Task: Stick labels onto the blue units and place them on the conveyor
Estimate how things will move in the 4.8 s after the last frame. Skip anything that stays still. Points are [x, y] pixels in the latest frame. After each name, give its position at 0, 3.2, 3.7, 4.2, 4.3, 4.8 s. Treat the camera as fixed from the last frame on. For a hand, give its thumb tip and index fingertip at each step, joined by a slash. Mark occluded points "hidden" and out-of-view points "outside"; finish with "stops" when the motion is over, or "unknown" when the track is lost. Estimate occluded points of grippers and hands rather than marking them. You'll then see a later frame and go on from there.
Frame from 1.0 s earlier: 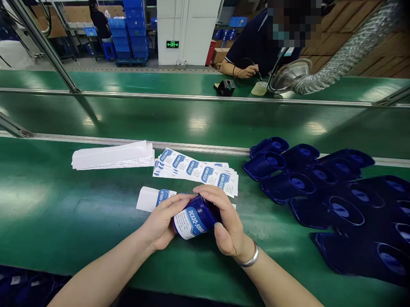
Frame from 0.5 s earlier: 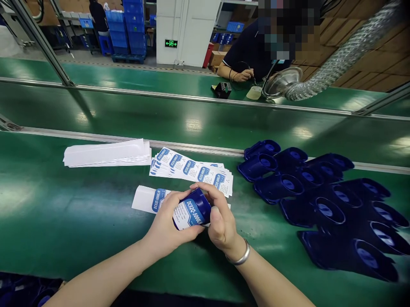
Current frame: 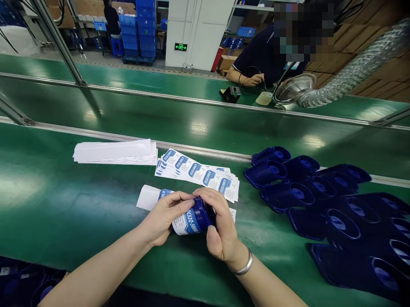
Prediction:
blue plastic unit: [288, 196] [288, 196] [292, 186] [298, 172] [237, 186] [190, 205]
blue and white label: hidden [164, 208] [331, 133] [391, 132] [300, 153] [228, 197]
left hand: [194, 200]/[196, 200] [152, 215]/[157, 192] unknown
right hand: [209, 224]/[200, 196] [160, 202]/[164, 201] [277, 171]/[323, 147] [275, 183]/[408, 154] [237, 197]/[323, 167] [233, 194]/[232, 192]

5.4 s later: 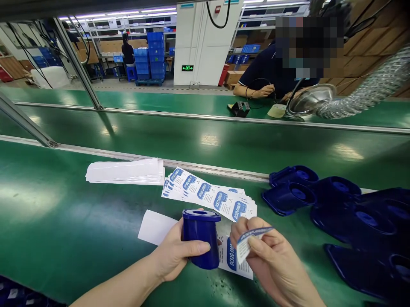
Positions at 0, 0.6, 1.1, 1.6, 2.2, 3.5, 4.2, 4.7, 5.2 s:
blue plastic unit: [201, 238] [194, 228] [197, 226] stops
blue and white label: [252, 241] [237, 240] [230, 250] [229, 241] stops
left hand: [211, 246]/[206, 215] [203, 230]/[194, 202] [201, 226]/[192, 198] [204, 230]/[193, 200] [200, 226]/[189, 200] [202, 230]/[194, 200] [211, 241]/[196, 201] [211, 240]/[192, 197] [209, 236]/[190, 198]
right hand: [247, 236]/[250, 236] [232, 240]/[235, 233] [222, 247]/[228, 249] [220, 240]/[225, 242] [219, 241]/[223, 240] [220, 242]/[224, 241] [220, 241]/[221, 233] stops

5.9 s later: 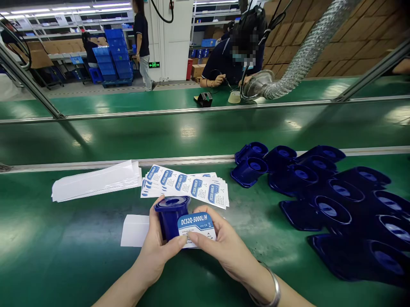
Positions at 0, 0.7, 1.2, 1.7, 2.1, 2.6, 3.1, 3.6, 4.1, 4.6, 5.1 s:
blue plastic unit: [173, 218] [170, 214] [171, 215] [175, 226] [175, 226] [174, 225] [171, 219] [168, 217] [174, 221] [179, 227] [181, 232]
blue and white label: [196, 229] [196, 227] [196, 228] [202, 241] [202, 240] [200, 239] [193, 228] [187, 220] [195, 229] [189, 236] [187, 241]
left hand: [184, 230]/[165, 197] [182, 226]/[158, 195] [182, 228]/[160, 195] [186, 247]/[163, 202] [186, 247]/[166, 202] [186, 247]/[165, 202] [181, 234]/[163, 199] [176, 222]/[166, 198] [183, 230]/[173, 203] [181, 238]/[174, 208] [177, 238]/[181, 213]
right hand: [189, 232]/[193, 222] [188, 232]/[193, 220] [190, 232]/[192, 220] [195, 238]/[198, 231] [195, 237]/[200, 234] [195, 235]/[197, 230] [196, 225]/[194, 218] [202, 215]/[204, 221] [204, 214]/[215, 231] [203, 217]/[214, 238] [202, 211]/[198, 212]

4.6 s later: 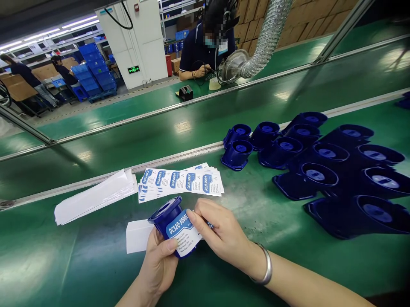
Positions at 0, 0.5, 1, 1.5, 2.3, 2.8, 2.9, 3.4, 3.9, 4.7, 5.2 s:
blue plastic unit: [173, 226] [176, 230] [181, 231] [189, 228] [187, 230] [181, 238] [180, 238] [181, 241] [180, 250] [189, 239] [187, 239]
blue and white label: [183, 233] [182, 238] [179, 235] [187, 231] [184, 234] [177, 244] [177, 242] [175, 246] [175, 256] [184, 244] [182, 243]
left hand: [176, 237]/[170, 208] [171, 237]/[175, 212] [168, 219]/[194, 225] [174, 217]/[194, 222] [182, 233]/[186, 212] [178, 233]/[181, 217] [184, 240]/[182, 216] [183, 241]/[183, 218] [182, 241]/[184, 227] [208, 264]/[186, 214] [208, 263]/[184, 215]
right hand: [192, 212]/[205, 230] [191, 207]/[190, 208] [196, 204]/[183, 194] [197, 203]/[187, 197] [198, 224]/[188, 201] [197, 249]/[181, 214] [197, 245]/[182, 210] [194, 254]/[180, 217] [198, 271]/[180, 233] [199, 246]/[185, 214] [196, 244]/[183, 214]

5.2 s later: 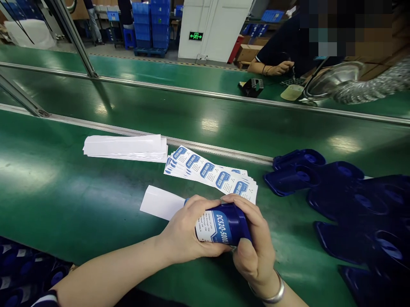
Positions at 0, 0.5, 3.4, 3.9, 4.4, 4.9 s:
blue plastic unit: [222, 226] [213, 227] hidden hidden hidden hidden
blue plastic unit: [291, 179] [291, 179] [291, 179] [291, 179] [295, 166] [216, 198]
blue and white label: [213, 227] [204, 228] hidden hidden hidden hidden
blue and white label: hidden hidden [194, 211] [196, 223] [349, 136] [243, 196]
left hand: [232, 256]/[222, 203] [214, 205]/[215, 206] unknown
right hand: [240, 237]/[233, 203] [227, 254]/[220, 205] [198, 207]/[199, 193] [195, 218]/[197, 219] [285, 160]/[350, 146] [216, 226]/[262, 202]

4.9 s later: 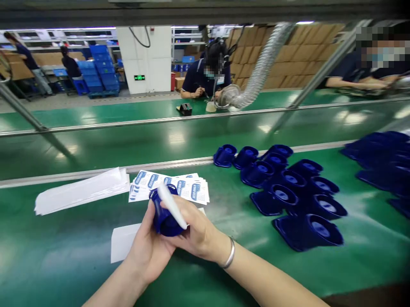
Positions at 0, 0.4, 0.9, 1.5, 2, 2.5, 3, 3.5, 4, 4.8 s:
blue plastic unit: [168, 213] [155, 217] [153, 219] [162, 220] stops
blue and white label: [172, 206] [184, 214] [178, 220] [183, 217] [179, 222] stops
left hand: [157, 203]/[175, 201] [154, 216]/[160, 206] [159, 220]/[150, 201] [162, 215]/[157, 197] [159, 214]/[156, 200] [159, 215]/[157, 200] [159, 215]/[155, 200] [167, 223]/[158, 200] [167, 223]/[160, 201] [154, 213]/[154, 201]
right hand: [165, 239]/[171, 207] [183, 208]/[190, 204] [180, 218]/[184, 213] [177, 216]/[183, 213] [172, 221]/[181, 220] [172, 221]/[181, 220] [172, 222]/[180, 220] [172, 221]/[180, 220] [173, 220]/[179, 220] [171, 220]/[177, 217]

